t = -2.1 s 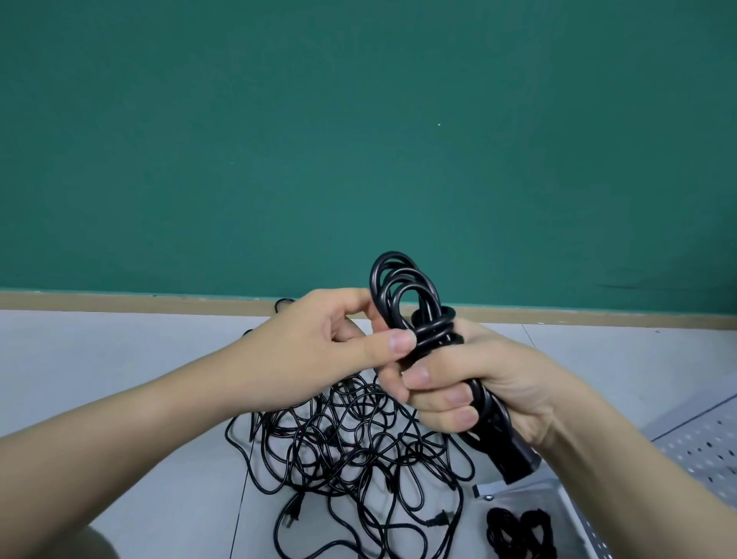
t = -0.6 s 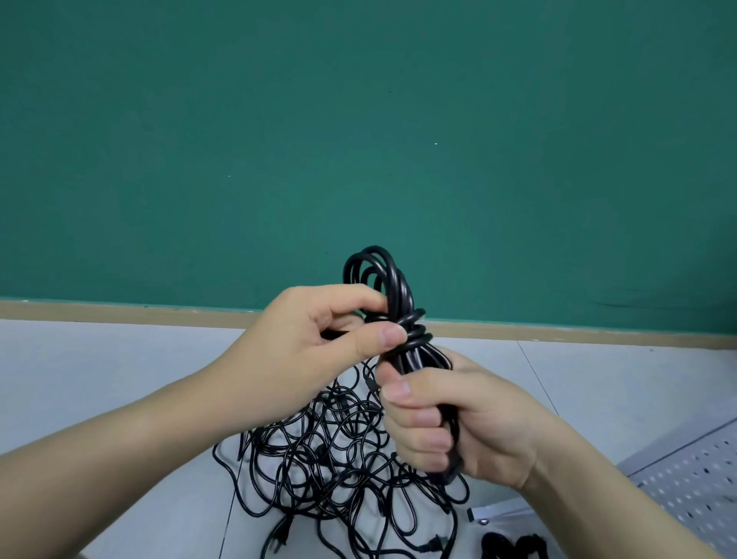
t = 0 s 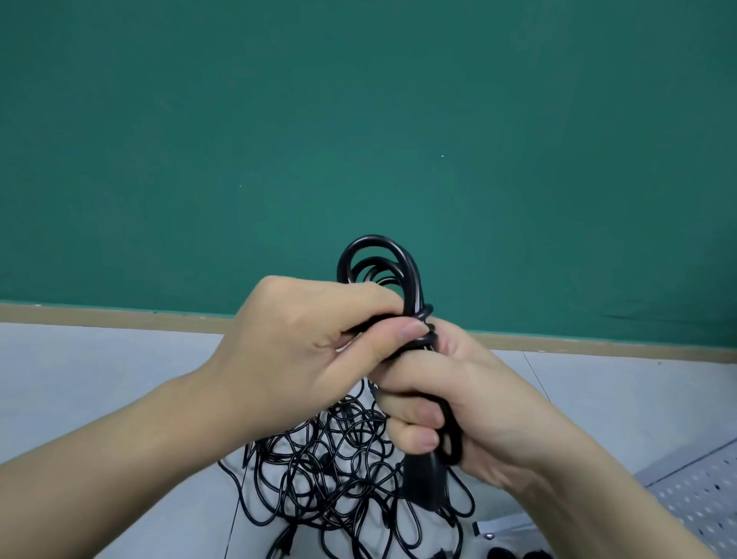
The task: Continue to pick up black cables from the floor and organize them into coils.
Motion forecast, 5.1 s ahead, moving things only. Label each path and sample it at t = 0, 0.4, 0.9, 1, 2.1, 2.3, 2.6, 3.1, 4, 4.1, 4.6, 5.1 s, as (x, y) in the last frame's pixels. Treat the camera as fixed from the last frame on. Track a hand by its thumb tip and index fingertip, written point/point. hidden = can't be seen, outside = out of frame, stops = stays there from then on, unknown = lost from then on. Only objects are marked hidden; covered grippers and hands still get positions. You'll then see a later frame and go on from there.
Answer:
bundled black power cable: (415, 352) (432, 328) (436, 336) (434, 336) (438, 354) (443, 348) (454, 348) (430, 350) (412, 345) (411, 346) (414, 346) (397, 354)
left hand: (407, 308)/(400, 317) (387, 311)/(391, 300) (389, 305)/(379, 301) (392, 304)/(383, 298) (401, 324)/(407, 318) (409, 321)/(405, 310) (402, 323)/(429, 302) (399, 331)/(411, 305) (393, 298)/(408, 310) (391, 293)/(403, 318) (385, 295)/(398, 324) (382, 309)/(398, 326)
right hand: (371, 379)/(368, 345) (392, 333)/(415, 301) (408, 345)/(413, 317) (403, 348)/(406, 324) (399, 375)/(403, 352) (398, 369)/(401, 327) (434, 340)/(424, 331) (453, 328)/(402, 332) (453, 279)/(370, 348) (446, 273)/(362, 350) (447, 277)/(364, 337) (398, 307)/(419, 317)

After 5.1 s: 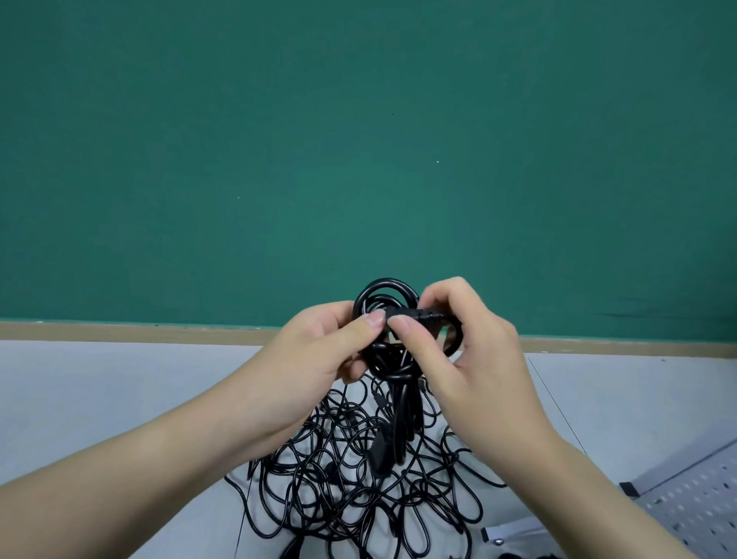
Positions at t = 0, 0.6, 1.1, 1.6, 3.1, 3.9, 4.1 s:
bundled black power cable: (397, 363) (387, 364) (381, 358) (392, 378) (395, 318) (398, 337) (410, 343)
left hand: (381, 318)/(398, 335) (374, 331)/(380, 344) (374, 338)/(377, 345) (388, 360)/(401, 350) (387, 309)/(390, 309) (381, 335)/(371, 337) (397, 328)/(378, 335)
right hand: (397, 316)/(418, 326) (391, 342)/(415, 358) (386, 357)/(406, 366) (385, 361)/(408, 367) (392, 326)/(401, 327) (384, 341)/(396, 330) (398, 331)/(401, 327)

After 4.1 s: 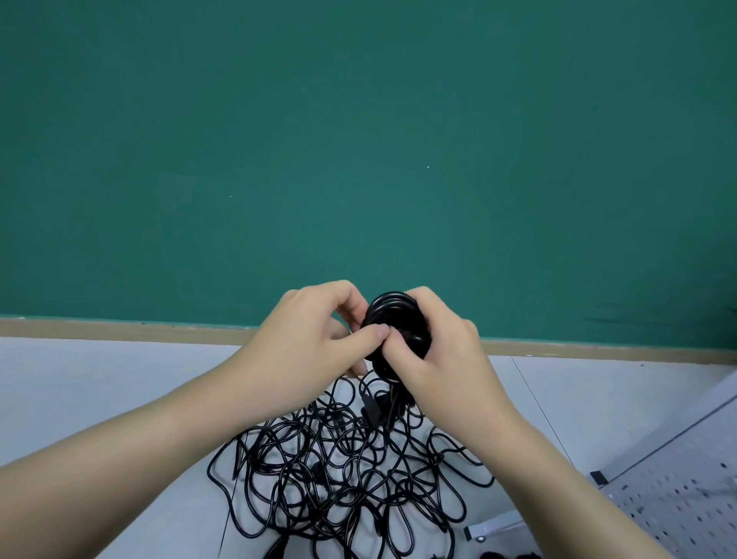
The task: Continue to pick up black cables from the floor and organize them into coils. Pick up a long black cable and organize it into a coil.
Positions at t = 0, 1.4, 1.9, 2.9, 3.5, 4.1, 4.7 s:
bundled black power cable: (396, 340) (386, 348) (349, 397) (323, 502) (477, 453) outside outside
left hand: (384, 326)/(365, 332) (345, 305)/(367, 328) (379, 371)/(346, 374) (308, 358)/(307, 386) (436, 397)/(457, 427) (472, 548)/(482, 536) outside
right hand: (384, 328)/(387, 325) (383, 384)/(390, 368) (354, 406)/(355, 371) (313, 498)/(316, 492) (463, 441)/(460, 426) outside outside

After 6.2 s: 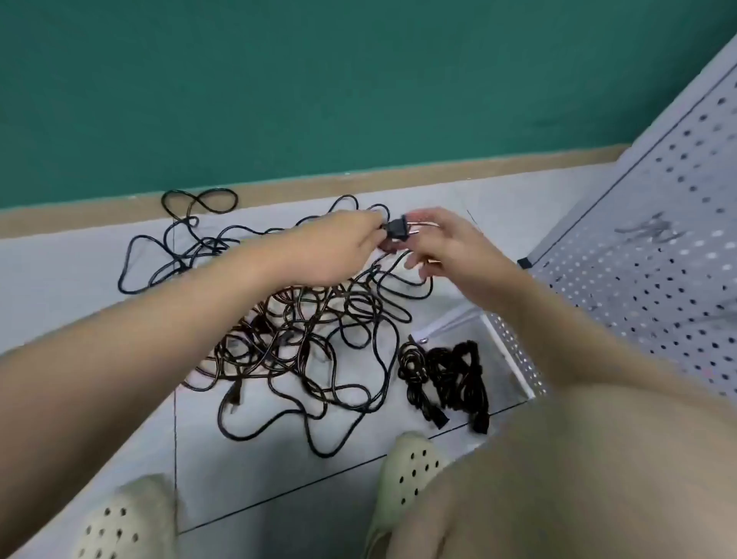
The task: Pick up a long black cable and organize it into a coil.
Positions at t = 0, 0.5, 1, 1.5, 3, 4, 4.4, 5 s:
long black power cable: (389, 233) outside (100, 59) outside outside (125, 191) (167, 205) (201, 40)
right hand: (405, 252)/(400, 228) outside (306, 48)/(372, 144) outside outside (121, 241)/(83, 265) (127, 270)/(159, 275) outside

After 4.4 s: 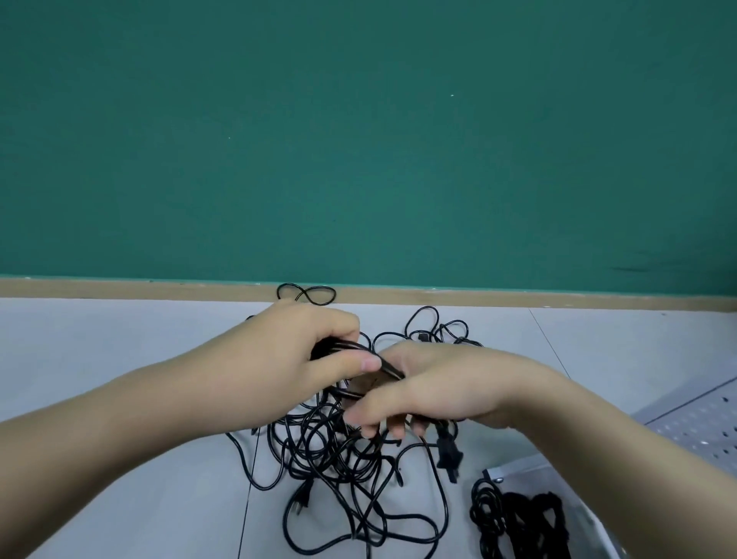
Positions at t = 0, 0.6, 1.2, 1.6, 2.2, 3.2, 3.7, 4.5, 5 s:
long black power cable: (380, 375) (438, 285) (459, 271) (435, 301) (527, 255) (411, 299) (386, 312) (436, 266) (570, 238)
left hand: (381, 359)/(331, 368) (338, 257)/(331, 316) (419, 330)/(346, 385) (422, 350)/(362, 392) (392, 325)/(337, 357) (303, 217)/(255, 246) (286, 212)/(241, 263) (417, 309)/(383, 369) (444, 302)/(382, 357)
right hand: (342, 417)/(360, 424) (401, 248)/(443, 287) (432, 231)/(419, 278) (392, 274)/(418, 324) (518, 211)/(526, 232) (352, 296)/(397, 311) (349, 313)/(363, 335) (402, 251)/(401, 294) (540, 204)/(555, 212)

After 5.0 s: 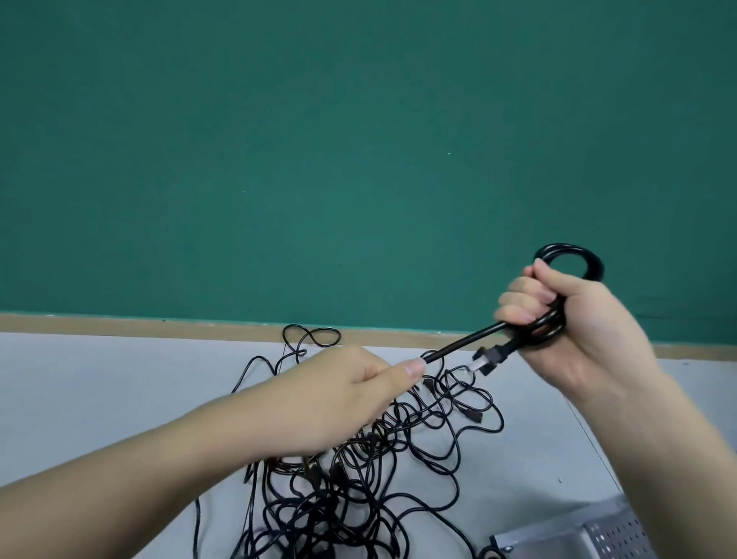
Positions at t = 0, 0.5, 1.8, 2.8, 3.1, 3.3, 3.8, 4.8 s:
long black power cable: (547, 302) (519, 307) (511, 325) (485, 299) (566, 288) (579, 285) (405, 349) (438, 323)
left hand: (424, 363)/(363, 416) (378, 333)/(316, 368) (384, 308)/(364, 373) (404, 349)/(367, 404) (408, 372)/(354, 409) (395, 357)/(348, 387) (378, 315)/(349, 357) (382, 323)/(341, 369)
right hand: (524, 263)/(536, 273) (499, 254)/(497, 288) (461, 276)/(457, 296) (466, 256)/(450, 272) (551, 248)/(547, 260) (566, 245)/(557, 262) (347, 381)/(370, 370) (402, 313)/(390, 318)

